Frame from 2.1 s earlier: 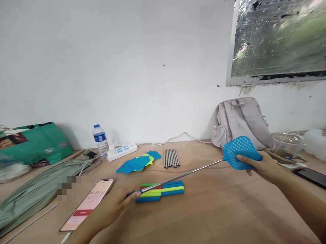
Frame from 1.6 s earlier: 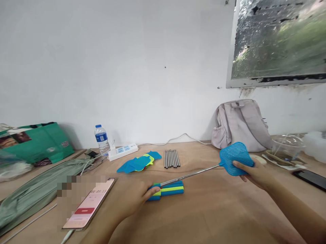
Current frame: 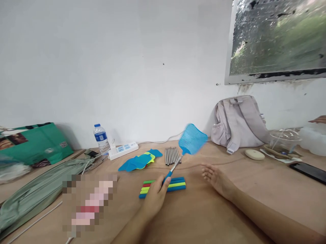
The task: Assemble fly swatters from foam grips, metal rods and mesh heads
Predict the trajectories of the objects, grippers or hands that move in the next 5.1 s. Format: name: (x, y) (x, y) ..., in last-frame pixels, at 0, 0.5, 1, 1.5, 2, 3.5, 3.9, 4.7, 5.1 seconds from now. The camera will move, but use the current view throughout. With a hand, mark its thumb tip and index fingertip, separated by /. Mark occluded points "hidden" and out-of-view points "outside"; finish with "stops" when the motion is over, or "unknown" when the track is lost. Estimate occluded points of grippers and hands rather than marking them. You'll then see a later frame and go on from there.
blue fly swatter: (177, 163) (202, 157) (229, 160) stops
blue mesh swatter head: (140, 161) (140, 161) (140, 161) (140, 161) (141, 161) (152, 170) (158, 174) (162, 167) (215, 144)
telescopic metal rod: (179, 155) (179, 155) (179, 155) (179, 155) (181, 156) (183, 173) (188, 175) (191, 173) (203, 168)
left hand: (171, 178)/(170, 188) (178, 188)/(180, 181) (157, 176)/(159, 174) (146, 173)/(148, 172) (139, 172)/(143, 165) (146, 164)/(147, 161) (161, 175)/(151, 163) unknown
right hand: (210, 169)/(202, 168) (196, 163)/(192, 167) (237, 164)/(233, 162) (190, 172)/(184, 168) (184, 162)/(185, 163) (193, 177)/(188, 175) (194, 178)/(194, 179) (196, 176)/(192, 175) (201, 163)/(203, 166)

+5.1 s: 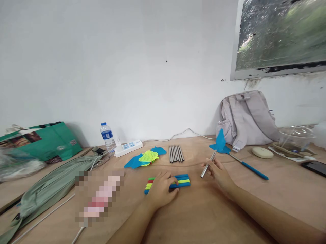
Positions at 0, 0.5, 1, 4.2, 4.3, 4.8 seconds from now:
blue mesh swatter head: (221, 142) (224, 146) (244, 163) (275, 147) (268, 146) (311, 152)
telescopic metal rod: (208, 165) (201, 171) (204, 177) (206, 160) (202, 160) (227, 165)
blue foam grip: (179, 185) (180, 185) (179, 185) (144, 171) (142, 173) (157, 178)
left hand: (177, 190)/(178, 187) (177, 190)/(178, 186) (178, 188)/(181, 185) (157, 171)/(158, 172) (159, 171)/(159, 172) (170, 178)/(171, 180)
right hand: (206, 160)/(207, 163) (198, 170)/(201, 171) (207, 166)/(207, 175) unknown

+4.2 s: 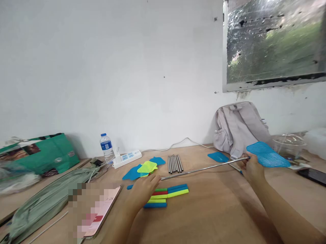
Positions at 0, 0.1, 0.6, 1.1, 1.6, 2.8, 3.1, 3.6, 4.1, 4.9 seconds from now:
blue mesh swatter head: (266, 155) (261, 155) (297, 160) (308, 147) (314, 142) (322, 141) (298, 142) (297, 142) (282, 164) (242, 157)
telescopic metal rod: (204, 169) (200, 170) (224, 175) (220, 168) (222, 165) (230, 161) (223, 162) (206, 161) (195, 171) (180, 169)
blue foam grip: (143, 183) (141, 186) (156, 190) (140, 184) (131, 181) (153, 180) (153, 180) (129, 178) (116, 178) (119, 179)
left hand: (156, 182)/(157, 184) (158, 183)/(158, 184) (170, 190)/(170, 192) (154, 183)/(156, 182) (147, 179)/(148, 178) (156, 181)/(158, 176) (158, 180)/(160, 176) (139, 176)/(140, 176) (125, 170)/(124, 178) (125, 171)/(124, 177)

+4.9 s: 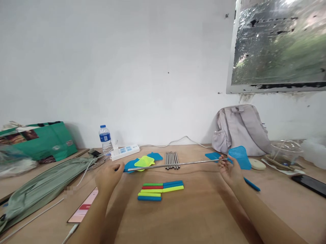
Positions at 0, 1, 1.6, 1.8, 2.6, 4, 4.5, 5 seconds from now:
blue mesh swatter head: (239, 158) (240, 170) (236, 168) (230, 166) (208, 170) (192, 168) (186, 141) (203, 135)
telescopic metal rod: (177, 165) (172, 171) (171, 170) (172, 168) (170, 171) (166, 171) (178, 162) (196, 156)
blue foam grip: (116, 170) (111, 173) (109, 173) (119, 171) (138, 172) (148, 174) (173, 182) (191, 178)
left hand: (123, 163)/(121, 169) (118, 165)/(117, 171) (116, 165)/(115, 175) (125, 164)/(123, 175) (144, 170)/(144, 176) (148, 176)/(149, 175) (177, 186)/(172, 187) (173, 186)/(173, 184)
right hand: (227, 156)/(224, 157) (235, 168)/(235, 164) (232, 167)/(232, 164) (227, 166)/(227, 162) (205, 167)/(204, 166) (207, 163)/(196, 171) (179, 185)/(173, 181) (193, 171)/(189, 174)

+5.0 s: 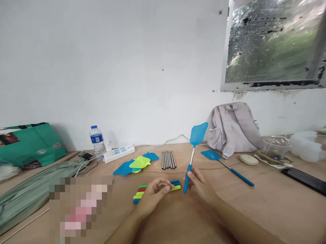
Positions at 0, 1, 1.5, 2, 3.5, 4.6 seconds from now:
blue mesh swatter head: (199, 134) (210, 155) stops
telescopic metal rod: (192, 156) (225, 164) stops
blue foam grip: (187, 179) (240, 171) (239, 171) (241, 174) stops
neon yellow mesh swatter head: (140, 162) (140, 162) (140, 162) (141, 163) hidden (151, 183)
telescopic metal rod: hidden (172, 160) (172, 160) (172, 160) (185, 163) (182, 174)
left hand: (170, 187)/(169, 186) (150, 181)/(154, 180) (149, 182)/(153, 181) (137, 175)/(141, 172) unknown
right hand: (189, 171)/(186, 174) (235, 171)/(233, 169) (234, 168)/(232, 165) (184, 177)/(179, 173) (197, 169)/(194, 168) (196, 173)/(195, 176)

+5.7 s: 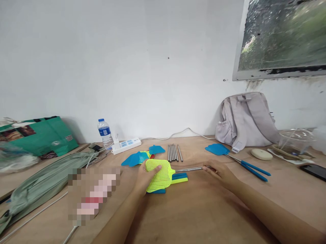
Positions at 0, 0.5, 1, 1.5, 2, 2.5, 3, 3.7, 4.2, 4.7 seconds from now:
neon yellow mesh swatter head: (159, 175) (165, 177) (165, 175) (166, 176) (187, 125) (245, 152) (250, 171) (246, 168) (253, 185) (217, 162)
telescopic metal rod: (190, 169) (197, 171) (198, 171) (197, 173) (203, 153) (207, 169) (205, 177) (209, 176) (205, 186) (188, 170)
neon yellow foam grip: (178, 181) (178, 181) (178, 181) (178, 181) (178, 181) (176, 182) (176, 182) (185, 182) (182, 189) (168, 177)
left hand: (162, 164)/(155, 163) (169, 171)/(158, 165) (168, 172)/(159, 169) (168, 174)/(158, 171) (161, 171)/(161, 173) (171, 186)/(173, 183) (170, 186)/(173, 183) (182, 186)/(183, 182) (184, 191)/(186, 187) (172, 178)/(171, 177)
right hand: (204, 168)/(203, 170) (204, 173)/(205, 173) (203, 173)/(207, 176) (202, 174)/(207, 181) (207, 160)/(203, 164) (197, 174)/(197, 173) (199, 171)/(197, 180) (204, 168)/(197, 171) (192, 178)/(187, 182) (200, 168)/(199, 167)

